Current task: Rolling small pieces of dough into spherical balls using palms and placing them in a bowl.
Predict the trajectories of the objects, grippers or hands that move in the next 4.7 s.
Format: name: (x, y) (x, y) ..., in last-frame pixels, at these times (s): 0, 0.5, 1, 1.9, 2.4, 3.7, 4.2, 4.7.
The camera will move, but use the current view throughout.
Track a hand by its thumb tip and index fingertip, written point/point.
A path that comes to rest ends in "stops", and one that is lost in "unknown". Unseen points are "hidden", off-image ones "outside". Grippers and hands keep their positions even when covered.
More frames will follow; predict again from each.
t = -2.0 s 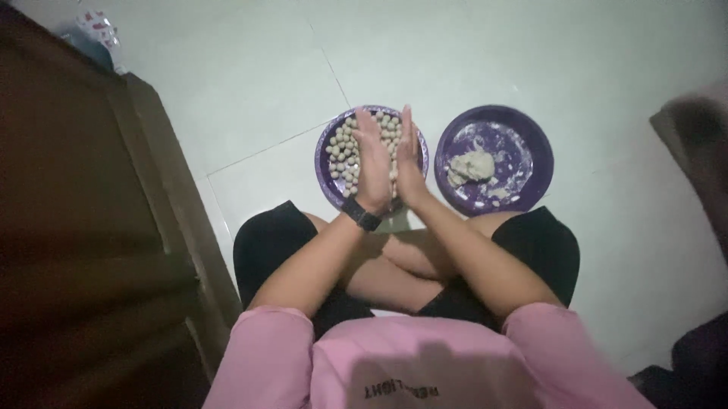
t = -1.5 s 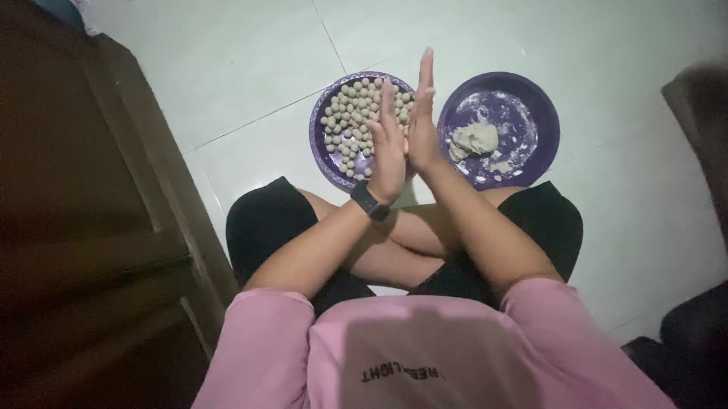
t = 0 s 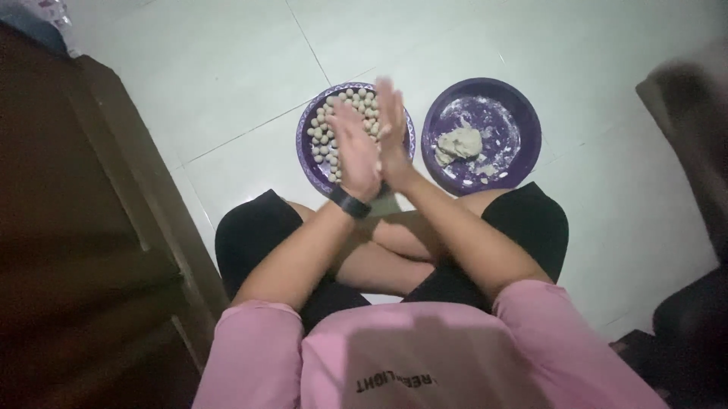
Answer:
small dough ball: (385, 160) (383, 161) (376, 161) (386, 157) (381, 159) (389, 158) (389, 154) (370, 145)
left hand: (330, 120)/(335, 100) (341, 129)/(352, 95) (331, 124)/(338, 84) (348, 131)/(359, 88) (337, 121)/(351, 80) (354, 115)/(379, 94) (344, 113)/(386, 91) (340, 112)/(343, 82)
right hand: (377, 142)/(378, 93) (404, 127)/(396, 66) (393, 148)/(381, 88) (406, 120)/(398, 67) (399, 145)/(380, 87) (427, 125)/(406, 72) (420, 102)/(423, 61) (407, 112)/(396, 78)

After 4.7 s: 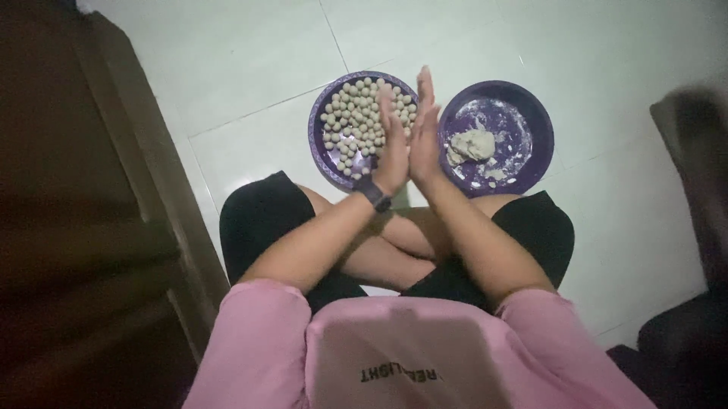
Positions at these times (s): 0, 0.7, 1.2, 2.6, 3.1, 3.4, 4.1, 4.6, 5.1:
small dough ball: (386, 139) (365, 129) hidden hidden hidden hidden hidden hidden hidden
small dough ball: hidden hidden hidden (489, 127) (489, 128) (498, 115) (397, 93) (404, 112) (372, 133)
left hand: (363, 102)/(368, 73) (347, 115)/(370, 120) (347, 98)/(344, 97) (489, 137)/(479, 136) (486, 137)/(485, 133) (498, 123)/(495, 121) (394, 100)/(388, 92) (381, 84)/(383, 71) (365, 93)/(384, 77)
right hand: (433, 108)/(423, 73) (382, 100)/(376, 96) (456, 79)/(452, 73) (495, 135)/(497, 133) (495, 132)/(499, 131) (495, 118)/(496, 119) (404, 119)/(407, 88) (397, 121)/(407, 112) (404, 119)/(414, 72)

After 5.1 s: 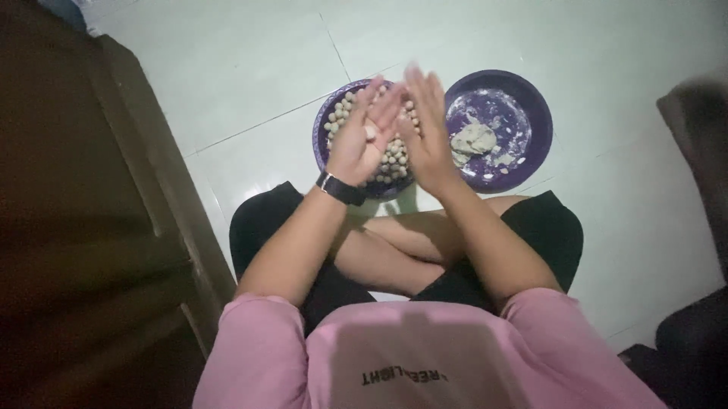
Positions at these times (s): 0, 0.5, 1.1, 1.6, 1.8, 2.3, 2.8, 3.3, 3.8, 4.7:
small dough ball: (371, 133) hidden hidden (397, 143) (398, 143) (401, 143) (400, 145) (398, 146) (397, 147) hidden
left hand: (362, 95)/(381, 79) (390, 113)/(411, 90) (363, 101)/(378, 78) (365, 105)/(375, 80) (354, 104)/(372, 79) (362, 119)/(376, 85) (396, 114)/(392, 93) (343, 94)/(357, 74) (392, 117)/(373, 97) (381, 111)/(399, 97)
right hand: (400, 118)/(407, 73) (417, 96)/(419, 66) (415, 99)/(414, 67) (418, 92)/(417, 58) (406, 107)/(405, 72) (412, 103)/(410, 71) (416, 104)/(423, 64) (427, 84)/(419, 56) (410, 101)/(418, 61) (410, 111)/(411, 60)

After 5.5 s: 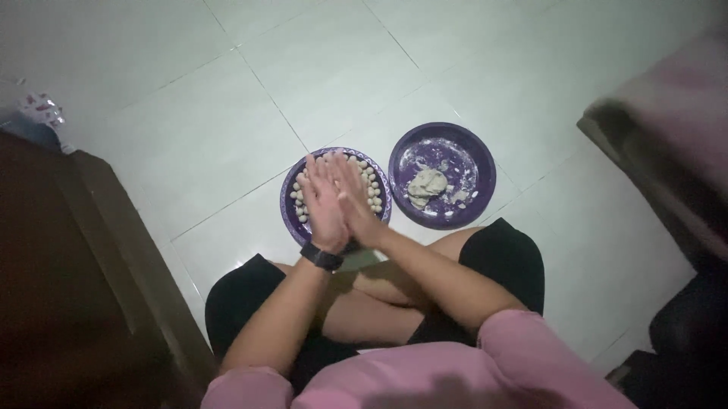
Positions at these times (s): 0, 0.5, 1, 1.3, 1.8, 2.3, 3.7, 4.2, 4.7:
left hand: (300, 180)/(309, 155) (322, 190)/(327, 164) (312, 180)/(321, 153) (312, 180)/(324, 154) (319, 176)/(330, 153) (306, 173)/(312, 146) (325, 184)/(333, 156) (307, 182)/(316, 147) (312, 182)/(320, 148)
right hand: (352, 168)/(350, 131) (360, 165)/(358, 128) (359, 180)/(359, 142) (355, 184)/(356, 144) (360, 175)/(360, 139) (354, 193)/(355, 153) (361, 169)/(350, 138) (355, 170)/(345, 139) (356, 174)/(345, 143)

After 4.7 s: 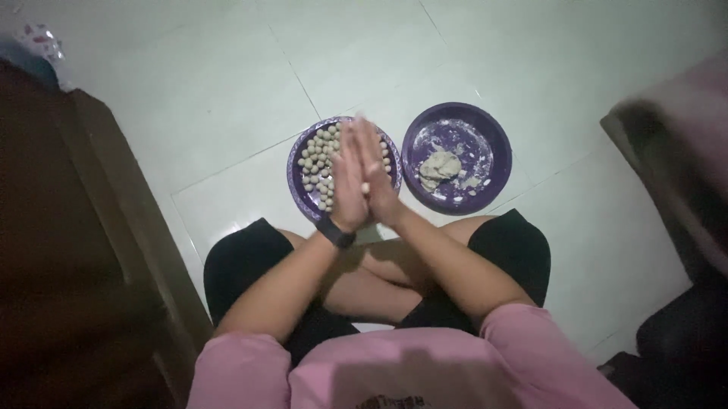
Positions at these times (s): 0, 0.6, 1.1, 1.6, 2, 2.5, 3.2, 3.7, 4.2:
left hand: (333, 155)/(343, 120) (348, 163)/(357, 129) (319, 153)/(329, 118) (345, 169)/(359, 126) (343, 168)/(355, 132) (349, 164)/(356, 143) (296, 161)/(308, 163) (417, 155)/(418, 154) (445, 162)/(439, 162)
right hand: (378, 152)/(368, 118) (383, 147)/(373, 114) (374, 159)/(365, 124) (387, 164)/(367, 116) (390, 146)/(379, 116) (382, 149)/(371, 153) (336, 149)/(333, 158) (492, 120)/(494, 120) (459, 152)/(459, 151)

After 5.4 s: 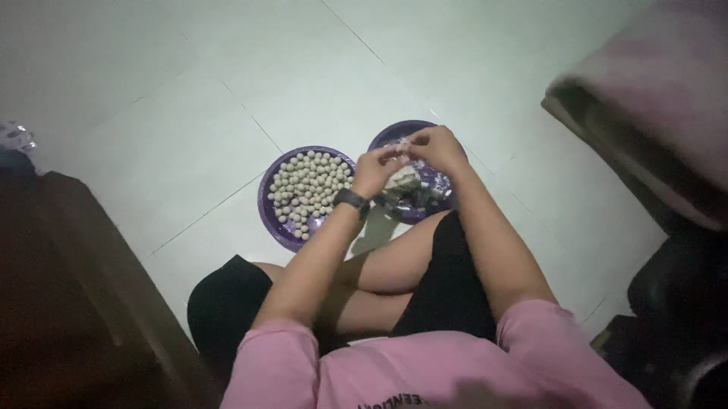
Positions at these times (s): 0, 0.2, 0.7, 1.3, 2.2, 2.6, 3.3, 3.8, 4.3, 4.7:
small dough ball: (403, 148) (353, 138) (318, 162) (318, 165) (327, 198) hidden hidden hidden hidden (319, 198)
left hand: (400, 159)/(396, 154) (345, 143)/(346, 143) (312, 160)/(308, 155) (321, 167)/(282, 142) (305, 162)/(303, 145) (304, 171)/(303, 151) (296, 177)/(301, 152) (289, 170)/(293, 141) (274, 174)/(274, 144) (268, 180)/(269, 146)
right hand: (408, 152)/(408, 151) (361, 146)/(358, 138) (321, 169)/(323, 162) (320, 168)/(316, 158) (317, 155)/(317, 125) (332, 149)/(336, 126) (324, 157)/(322, 127) (323, 168)/(316, 136) (320, 170)/(310, 134) (321, 172)/(309, 134)

